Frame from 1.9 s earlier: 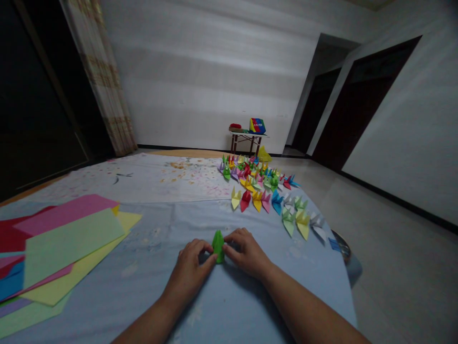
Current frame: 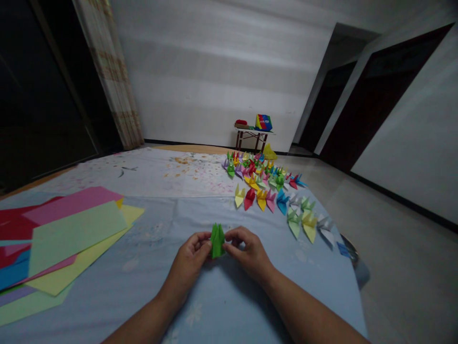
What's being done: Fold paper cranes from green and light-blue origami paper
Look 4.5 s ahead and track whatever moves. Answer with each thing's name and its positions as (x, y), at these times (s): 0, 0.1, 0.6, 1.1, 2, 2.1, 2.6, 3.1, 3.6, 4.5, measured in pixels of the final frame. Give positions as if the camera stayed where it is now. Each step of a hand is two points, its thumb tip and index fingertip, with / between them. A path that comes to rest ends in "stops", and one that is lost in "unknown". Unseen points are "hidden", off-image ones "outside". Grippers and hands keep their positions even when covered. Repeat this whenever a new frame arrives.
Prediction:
bright green paper crane: (218, 241) (217, 241) (216, 245) (216, 250) (218, 250) (220, 251) (221, 248) (221, 249) (221, 251) (220, 244)
left hand: (215, 241)/(215, 236) (215, 240)/(214, 236) (215, 241)/(214, 241) (215, 241)/(214, 241) (222, 249)/(217, 237) (222, 248)/(217, 237) (223, 249)/(219, 239) (223, 250)/(219, 240) (224, 251)/(219, 241) (223, 244)/(222, 241)
right hand: (226, 246)/(224, 240) (227, 248)/(224, 244) (229, 256)/(225, 256) (228, 263)/(223, 263) (222, 253)/(223, 243) (223, 251)/(223, 244) (225, 248)/(225, 241) (224, 251)/(225, 243) (223, 252)/(224, 246) (228, 242)/(222, 241)

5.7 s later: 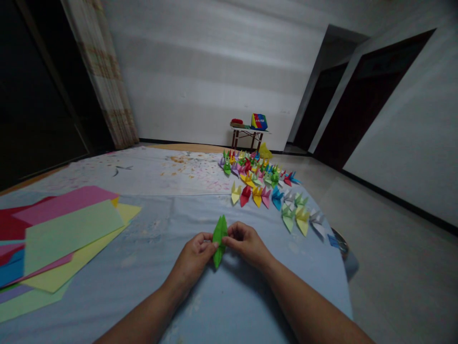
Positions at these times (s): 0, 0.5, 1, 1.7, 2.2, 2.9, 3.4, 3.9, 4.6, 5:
right hand: (222, 242)/(228, 237) (226, 244)/(223, 242) (228, 251)/(220, 249) (222, 241)/(224, 240) (222, 240)/(226, 242) (222, 240)/(228, 245) (223, 241)/(226, 244) stops

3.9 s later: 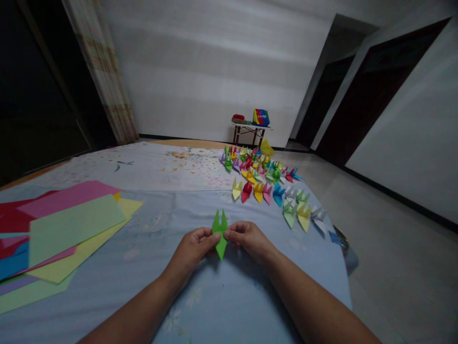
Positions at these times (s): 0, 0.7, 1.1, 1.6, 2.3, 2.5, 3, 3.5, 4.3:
bright green paper crane: (220, 235) (217, 237) (219, 237) (218, 237) (215, 242) (215, 245) (217, 251) (217, 254) (220, 257)
left hand: (223, 234)/(221, 237) (220, 231)/(219, 243) (222, 233)/(219, 241) (224, 236)/(222, 240) (219, 229)/(222, 233) (222, 233)/(223, 235) (226, 235)/(232, 242) (226, 235)/(234, 244) (227, 239)/(228, 251)
right hand: (224, 234)/(228, 237) (223, 233)/(225, 241) (223, 234)/(225, 238) (222, 237)/(224, 238) (224, 232)/(222, 231) (228, 225)/(224, 227) (228, 228)/(223, 229) (228, 230)/(223, 230) (229, 237)/(226, 231)

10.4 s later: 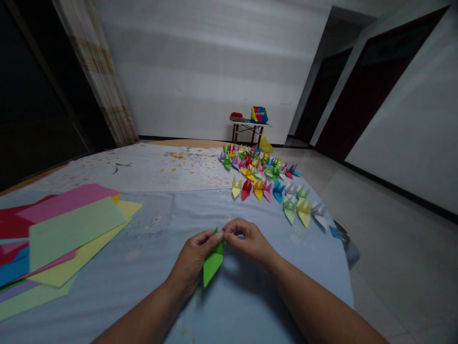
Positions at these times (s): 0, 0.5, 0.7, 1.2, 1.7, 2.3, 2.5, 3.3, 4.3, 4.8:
bright green paper crane: (214, 257) (213, 258) (214, 257) (213, 257) (212, 256) (217, 241) (218, 238) (219, 233) (229, 236) (229, 235)
left hand: (224, 236)/(226, 231) (224, 236)/(223, 236) (223, 235)/(223, 236) (222, 234)/(223, 237) (222, 232)/(222, 237) (211, 224)/(219, 221) (216, 227)/(221, 224) (223, 232)/(225, 240) (231, 242)/(228, 257) (231, 242)/(228, 257)
right hand: (225, 236)/(226, 238) (227, 234)/(227, 240) (230, 229)/(227, 237) (226, 235)/(226, 240) (225, 232)/(224, 238) (222, 233)/(226, 237) (225, 229)/(228, 234) (228, 225)/(229, 228) (228, 224)/(226, 232) (228, 223)/(231, 235)

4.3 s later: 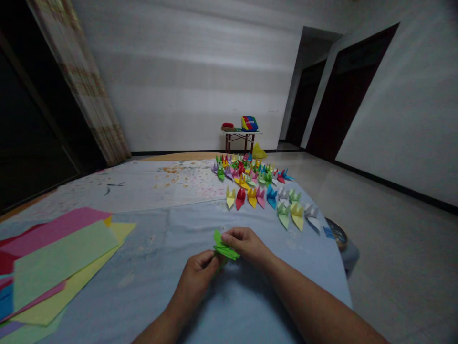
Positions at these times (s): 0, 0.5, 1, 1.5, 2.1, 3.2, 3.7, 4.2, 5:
left hand: (226, 254)/(225, 270) (226, 254)/(224, 271) (228, 255)/(226, 273) (229, 255)/(227, 273) (228, 256)/(225, 272) (227, 255)/(229, 267) (227, 254)/(221, 239) (227, 254)/(226, 252) (228, 257)/(223, 249)
right hand: (223, 236)/(222, 244) (223, 235)/(227, 247) (226, 234)/(233, 244) (226, 234)/(233, 244) (227, 232)/(233, 241) (228, 229)/(238, 240) (225, 232)/(233, 245) (223, 237)/(231, 247) (226, 236)/(229, 248)

